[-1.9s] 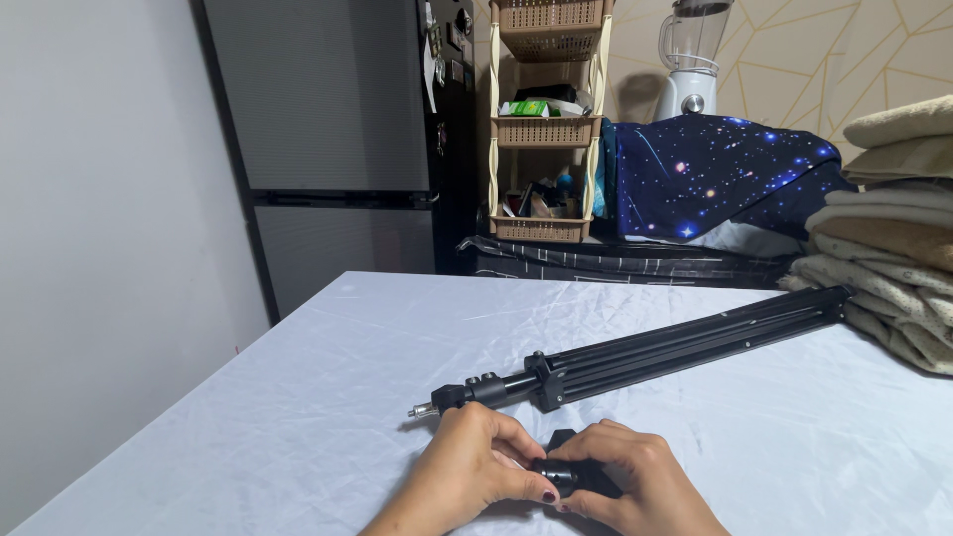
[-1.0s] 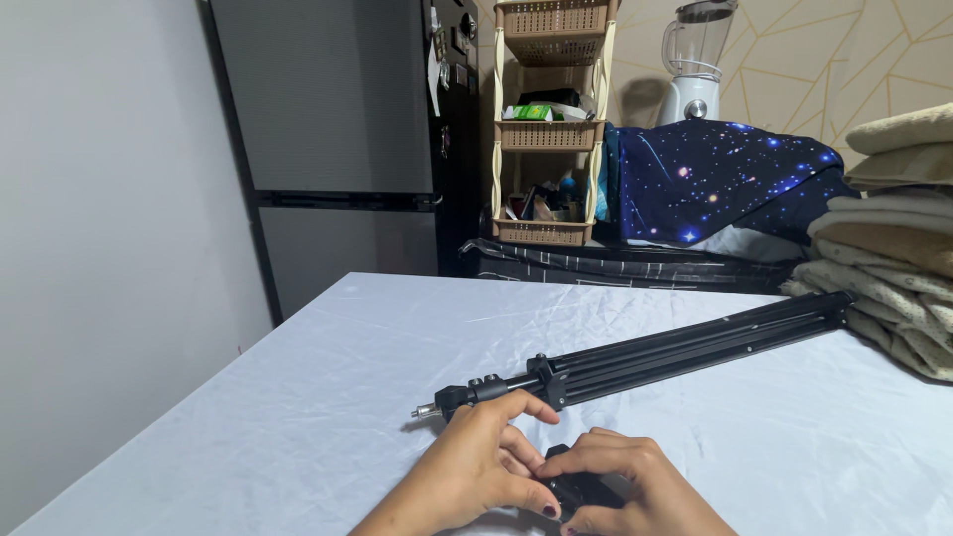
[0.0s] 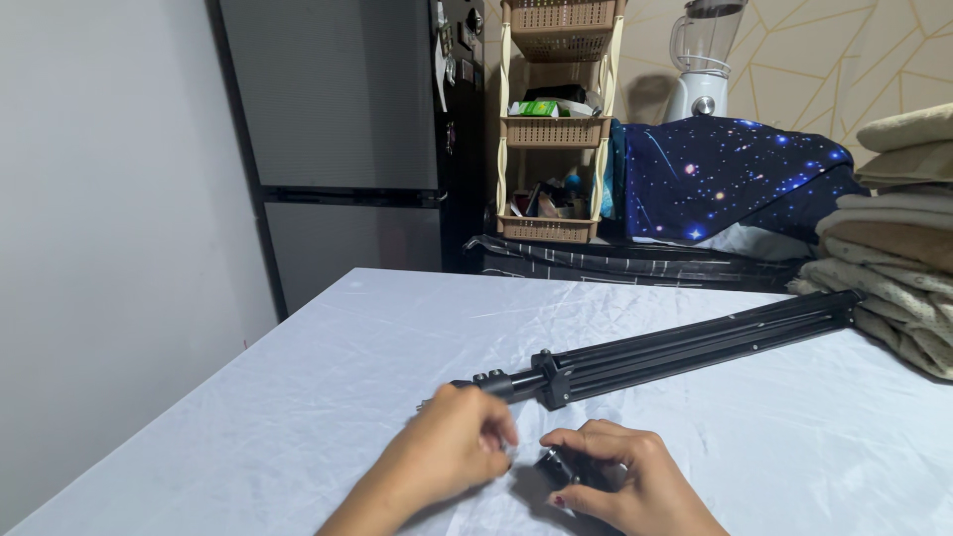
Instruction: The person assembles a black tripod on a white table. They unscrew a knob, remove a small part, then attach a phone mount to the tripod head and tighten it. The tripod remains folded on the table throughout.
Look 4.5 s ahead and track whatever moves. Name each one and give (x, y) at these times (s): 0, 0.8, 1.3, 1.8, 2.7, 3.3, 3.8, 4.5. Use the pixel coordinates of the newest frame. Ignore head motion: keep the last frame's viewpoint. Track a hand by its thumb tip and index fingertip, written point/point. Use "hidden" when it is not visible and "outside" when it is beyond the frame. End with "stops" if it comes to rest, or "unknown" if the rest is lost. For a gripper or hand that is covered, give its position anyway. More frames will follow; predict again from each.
black phone mount with ball head: (578, 472) (587, 448) (591, 450) (592, 457) (577, 456) (573, 459) (569, 478) (579, 480)
small black screw knob: (506, 459) (551, 445) (554, 440) (552, 436) (548, 429) (536, 431) (537, 427) (553, 434)
left hand: (502, 464)/(509, 450) (555, 445)/(557, 442) (559, 448)/(557, 438) (565, 460)/(556, 456) (546, 418)/(550, 415) (533, 422)/(545, 419) (531, 426)/(533, 425) (550, 442)/(554, 436)
right hand: (559, 503)/(542, 436) (561, 465)/(570, 404) (562, 463)/(574, 408) (566, 475)/(575, 421) (555, 475)/(557, 418) (551, 484)/(547, 423) (576, 440)/(556, 431) (584, 440)/(557, 450)

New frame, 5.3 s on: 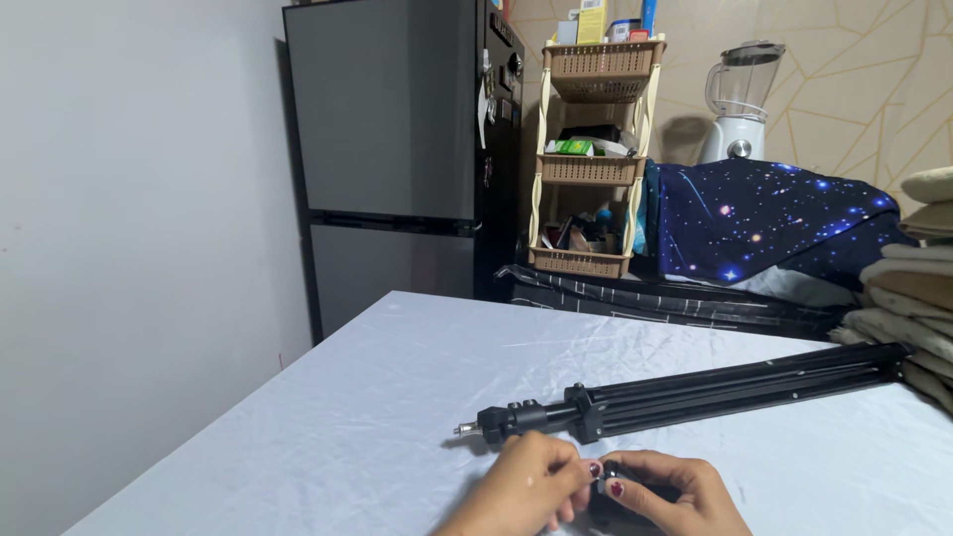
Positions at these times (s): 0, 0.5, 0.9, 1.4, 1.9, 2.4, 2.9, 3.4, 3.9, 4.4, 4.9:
black phone mount with ball head: (622, 494) (625, 487) (637, 481) (600, 473) (579, 455) (574, 456) (576, 462) (576, 474) (584, 457) (567, 460) (436, 379)
left hand: (587, 471)/(578, 503) (552, 415)/(556, 431) (564, 444)/(543, 448) (595, 485)/(594, 458) (570, 446)/(571, 455) (561, 437)/(558, 462) (570, 437)/(581, 470) (562, 442)/(595, 464) (543, 428)/(553, 403) (591, 496)/(586, 441) (455, 395)/(433, 385)
right hand: (613, 485)/(603, 461) (639, 438)/(608, 453) (655, 454)/(619, 458) (630, 446)/(621, 427) (626, 443)/(604, 433) (628, 447)/(601, 449) (626, 439)/(590, 462) (626, 446)/(586, 455) (624, 442)/(599, 460) (619, 449)/(591, 461) (587, 462)/(572, 445)

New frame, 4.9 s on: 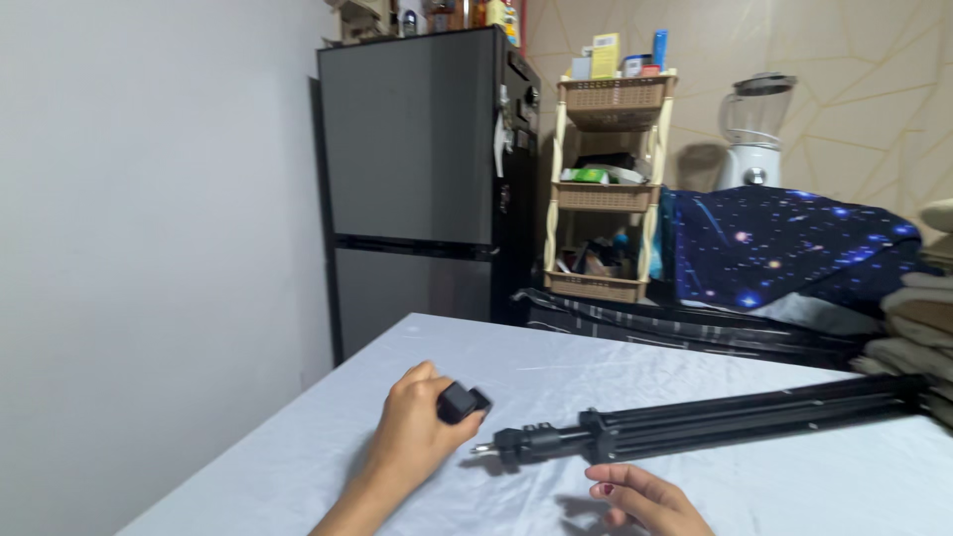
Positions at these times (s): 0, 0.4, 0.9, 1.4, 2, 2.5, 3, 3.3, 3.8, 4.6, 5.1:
black phone mount with ball head: (460, 402) (435, 433) (442, 444) (440, 454) (436, 468) (432, 477) (443, 493) (457, 489) (453, 488) (424, 471) (428, 476)
folded black tripod: (715, 420) (687, 426) (687, 427) (699, 428) (699, 427) (701, 429) (692, 447) (692, 442) stops
left hand: (478, 418)/(457, 407) (452, 442)/(436, 429) (459, 454)/(442, 450) (463, 454)/(443, 450) (459, 463)/(450, 468) (455, 453)/(456, 456) (457, 453)/(456, 453) (424, 446)/(446, 440) (428, 438)/(433, 423) (444, 455)/(439, 452) (453, 457)/(445, 453)
right hand: (607, 490)/(592, 473) (486, 474)/(480, 427) (487, 467)/(488, 447) (486, 463)/(493, 444) (485, 458)/(490, 439) (486, 463)/(486, 442) (466, 499)/(465, 452) (481, 505)/(474, 462) (493, 492)/(483, 457) (485, 502)/(475, 462) (479, 504)/(473, 456)

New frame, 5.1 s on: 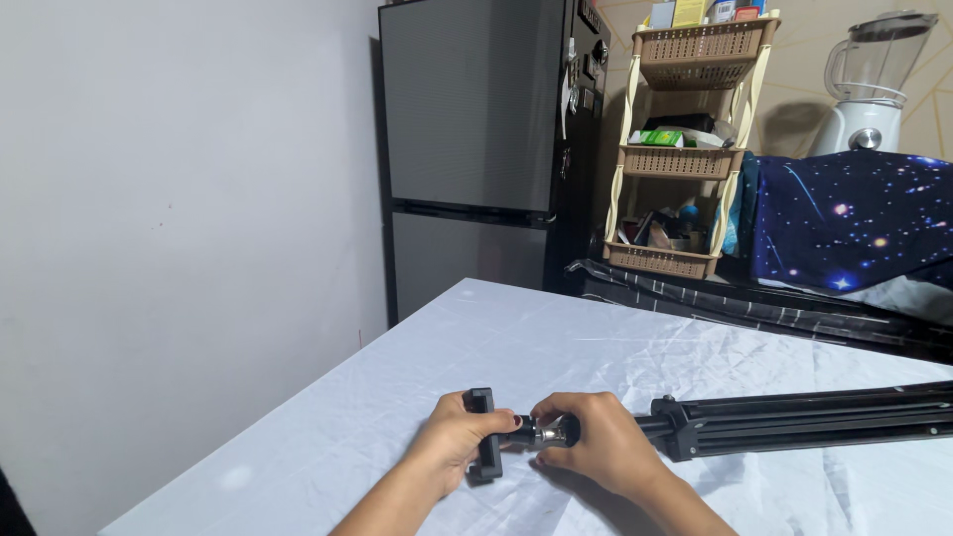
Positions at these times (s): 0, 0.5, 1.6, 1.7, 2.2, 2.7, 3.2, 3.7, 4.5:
black phone mount with ball head: (490, 433) (497, 438) (493, 398) (497, 395) (516, 395) (510, 390) (524, 404) (524, 396) (505, 397)
left hand: (516, 417)/(506, 413) (521, 422)/(510, 417) (530, 407)/(505, 386) (535, 412)/(511, 389) (543, 406)/(515, 383) (549, 402)/(514, 384) (557, 415)/(523, 398) (546, 414)/(527, 383) (524, 387)/(525, 376)
right hand: (542, 463)/(535, 418) (539, 458)/(534, 415) (546, 405)/(533, 381) (548, 398)/(540, 393) (556, 359)/(555, 414) (553, 355)/(554, 406) (557, 357)/(560, 421) (568, 359)/(563, 412) (560, 361)/(561, 410)

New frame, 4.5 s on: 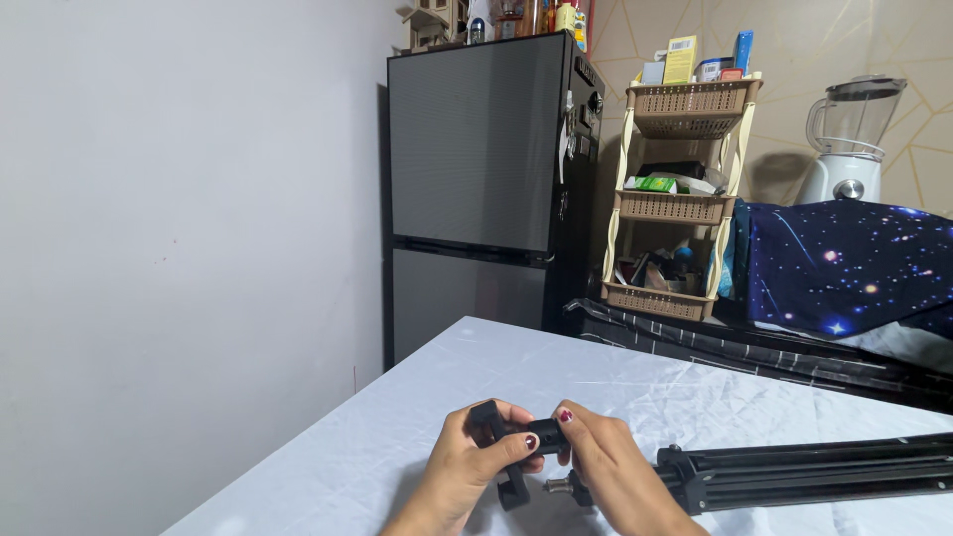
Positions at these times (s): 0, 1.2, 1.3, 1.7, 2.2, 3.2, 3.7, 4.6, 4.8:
black phone mount with ball head: (509, 447) (504, 451) (503, 450) (497, 448) (499, 448) (502, 444) (509, 444) (488, 479) (488, 485)
left hand: (529, 437)/(529, 424) (529, 437)/(530, 429) (529, 439)/(529, 427) (515, 426)/(517, 425) (518, 431)/(522, 423) (529, 450)/(530, 426) (533, 467)/(542, 437) (519, 488)/(509, 471) (515, 487)/(517, 476)
right hand: (566, 409)/(567, 461) (562, 421)/(546, 443) (561, 422)/(546, 440) (554, 453)/(545, 423) (556, 457)/(545, 424) (559, 456)/(556, 423) (571, 448)/(561, 427) (545, 479)/(542, 443) (559, 516)/(542, 449)

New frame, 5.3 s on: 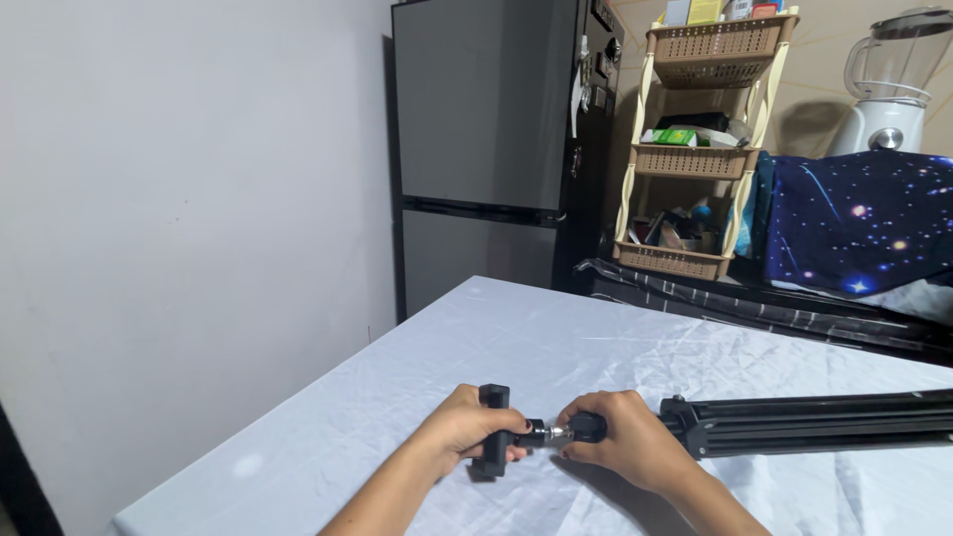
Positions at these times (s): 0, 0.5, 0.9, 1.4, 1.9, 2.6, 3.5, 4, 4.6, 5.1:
black phone mount with ball head: (499, 432) (502, 430) (505, 432) (505, 433) (521, 425) (518, 423) (506, 428) (507, 452) stops
left hand: (523, 423)/(513, 426) (529, 423)/(525, 421) (530, 427)/(528, 425) (532, 434)/(531, 423) (538, 451)/(534, 424) (533, 454)/(532, 427) (515, 474)/(524, 395) (495, 399)/(479, 420) (537, 446)/(523, 441) (546, 450)/(521, 448)
right hand: (562, 458)/(559, 426) (549, 451)/(543, 420) (552, 456)/(551, 429) (549, 460)/(543, 424) (550, 452)/(545, 428) (543, 457)/(539, 425) (544, 455)/(537, 422) (544, 462)/(546, 425) (551, 467)/(551, 408) (561, 450)/(548, 394)

